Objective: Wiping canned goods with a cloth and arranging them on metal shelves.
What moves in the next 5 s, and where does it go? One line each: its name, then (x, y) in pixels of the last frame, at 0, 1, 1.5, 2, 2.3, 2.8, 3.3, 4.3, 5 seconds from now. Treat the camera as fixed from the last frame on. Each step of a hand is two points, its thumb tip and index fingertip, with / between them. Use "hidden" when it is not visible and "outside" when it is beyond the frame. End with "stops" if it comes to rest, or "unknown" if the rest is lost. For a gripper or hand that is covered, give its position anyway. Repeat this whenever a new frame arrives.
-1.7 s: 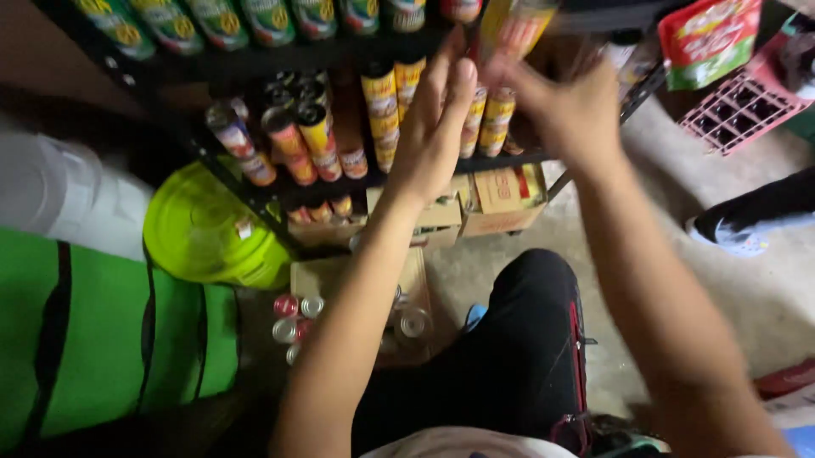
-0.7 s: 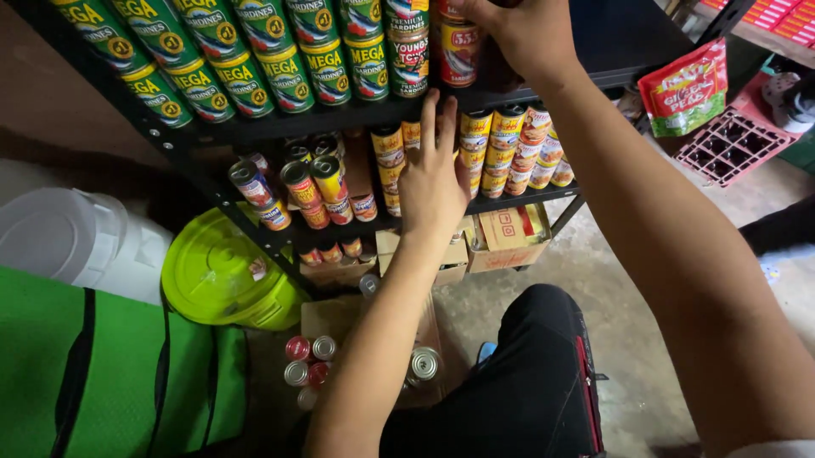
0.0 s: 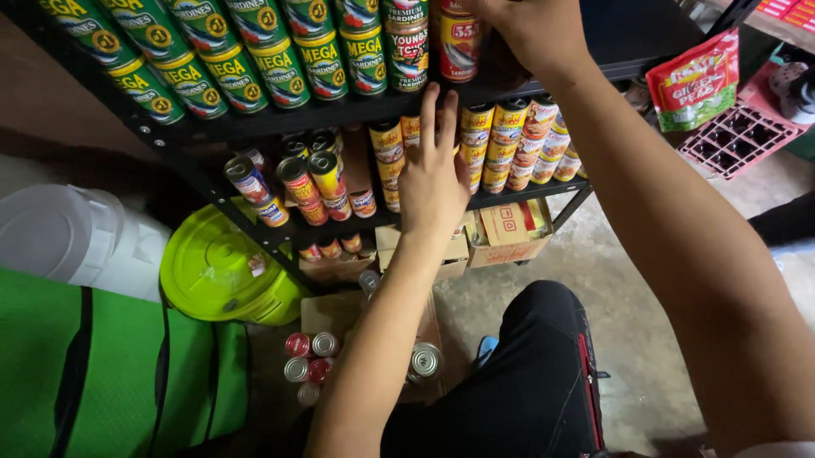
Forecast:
brown cloth: (503, 61) (489, 11) outside outside outside outside outside outside hidden
yellow-red 555 can marked 28: (458, 5) outside outside outside outside outside outside outside hidden
yellow-red 555 sardine can: (460, 47) (460, 47) (460, 47) (460, 47) (460, 47) (460, 47) (448, 42) (429, 32) (424, 31)
left hand: (454, 158)/(449, 92) (461, 148)/(454, 86) (469, 136)/(457, 83) (469, 132)/(451, 81) (467, 132)/(451, 82) (468, 132)/(451, 79) (512, 90)/(492, 43) (529, 56)/(482, 25) (544, 112)/(509, 64)
right hand: (469, 1)/outside (451, 19)/outside (446, 16)/outside (439, 9)/outside (441, 16)/outside stops

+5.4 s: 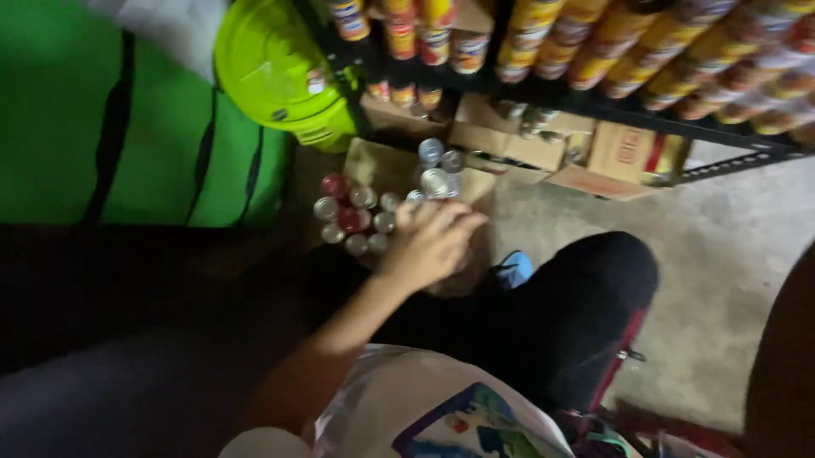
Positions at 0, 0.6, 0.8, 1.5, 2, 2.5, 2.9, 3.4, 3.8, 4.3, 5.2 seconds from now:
brown cloth: hidden (587, 200) (583, 204) (581, 193) (481, 211) (495, 219) (508, 217) (507, 216) (534, 206) (501, 227) (493, 222)
green 555 sardine can: hidden hidden hidden (369, 186) (434, 176) (506, 166) (506, 170) (505, 174) (505, 178) (512, 150) (507, 151)
left hand: (462, 234)/(479, 217) (391, 202)/(392, 195) (392, 205)/(388, 199) (369, 195)/(359, 163) (470, 189)/(497, 186) (477, 173)/(518, 174) (478, 172)/(527, 164) (482, 163)/(528, 157) (485, 168)/(524, 160) (488, 160)/(509, 145) (477, 149)/(512, 148)

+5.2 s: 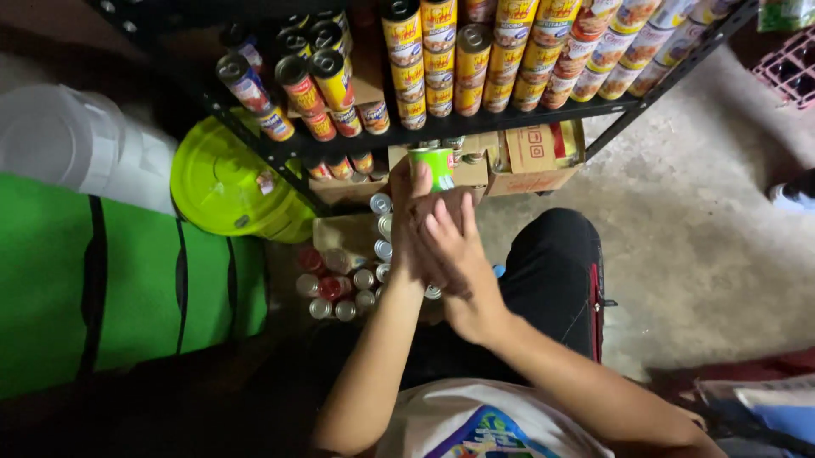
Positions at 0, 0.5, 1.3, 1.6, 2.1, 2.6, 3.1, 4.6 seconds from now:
brown cloth: (436, 223) (471, 224) (490, 201) (493, 205) (514, 222) (478, 231) (486, 202) (518, 217)
green 555 sardine can: (433, 170) (408, 170) (423, 183) (424, 181) (446, 188) (462, 202) (454, 210) (436, 180)
left hand: (408, 176)/(438, 168) (386, 163)/(421, 161) (410, 183)/(418, 166) (418, 184)/(425, 162) (449, 204)/(447, 157) (450, 211)/(466, 169) (441, 219)/(469, 173) (434, 194)/(434, 148)
right hand: (443, 253)/(439, 208) (485, 226)/(473, 195) (464, 208)/(467, 182) (468, 209)/(473, 186) (491, 216)/(495, 192) (473, 235)/(470, 200) (481, 208)/(475, 185) (493, 203)/(491, 195)

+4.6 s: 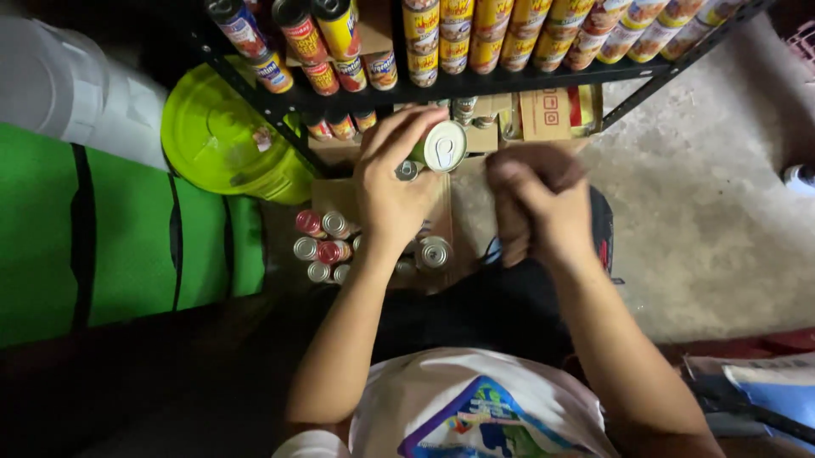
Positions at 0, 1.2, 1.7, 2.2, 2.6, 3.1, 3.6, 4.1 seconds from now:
brown cloth: (525, 188) (484, 151) (531, 176) (574, 168) (557, 161) (554, 162) outside outside
green 555 sardine can: (439, 145) (451, 162) (451, 129) (447, 142) (474, 148) (488, 120) outside outside
left hand: (436, 161)/(438, 109) (438, 178)/(456, 125) (474, 155)/(441, 92) (450, 142)/(440, 101) (496, 165)/(438, 76) (494, 132)/(467, 78) outside outside
right hand: (499, 172)/(497, 163) (476, 152)/(487, 127) (513, 154)/(507, 147) (568, 138)/(568, 130) (555, 141)/(557, 124) (509, 158)/(517, 111) outside outside

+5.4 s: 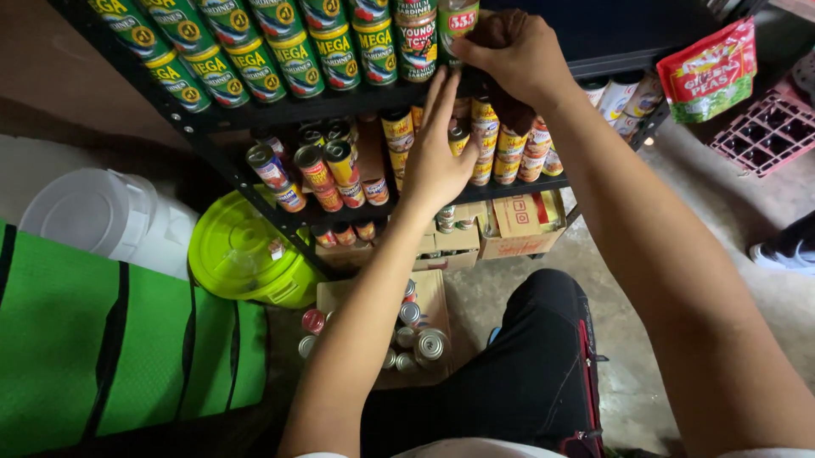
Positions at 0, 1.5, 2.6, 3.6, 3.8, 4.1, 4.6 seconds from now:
brown cloth: (507, 66) outside (495, 229) (498, 245) (497, 248) (499, 253) (504, 251)
green 555 sardine can: (458, 28) (464, 48) (464, 48) hidden hidden hidden hidden
left hand: (479, 138)/(456, 72) (477, 143)/(471, 72) (453, 185)/(449, 140) (400, 299)/(376, 266) (404, 299)/(385, 271) (403, 311)/(384, 275) (340, 297)/(326, 280)
right hand: (459, 48)/(472, 38) (468, 10)/outside (504, 176)/(489, 198) (508, 230)/(487, 228) (506, 233)/(486, 235) (507, 237)/(488, 236) (513, 234)/(490, 231)

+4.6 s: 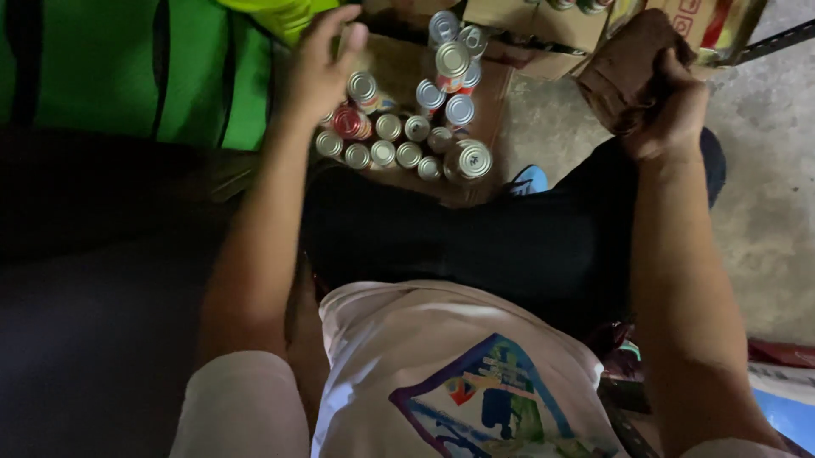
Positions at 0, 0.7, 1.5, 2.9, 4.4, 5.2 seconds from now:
brown cloth: (630, 71) (640, 60) (653, 70) (639, 72) (615, 77) (603, 1)
red-orange can with silver lid: (451, 65) (451, 65) (451, 65) (451, 65) (457, 52) (547, 78)
left hand: (370, 40)/(356, 6) (345, 127)/(352, 97) (482, 169)/(470, 133) (428, 169)/(427, 144) (457, 85)/(432, 34) (529, 55)/(564, 52)
right hand: (668, 46)/(629, 29) (682, 34)/(649, 15) (690, 53)/(655, 38) (686, 40)/(659, 28) (656, 49)/(649, 32) (560, 64)/outside

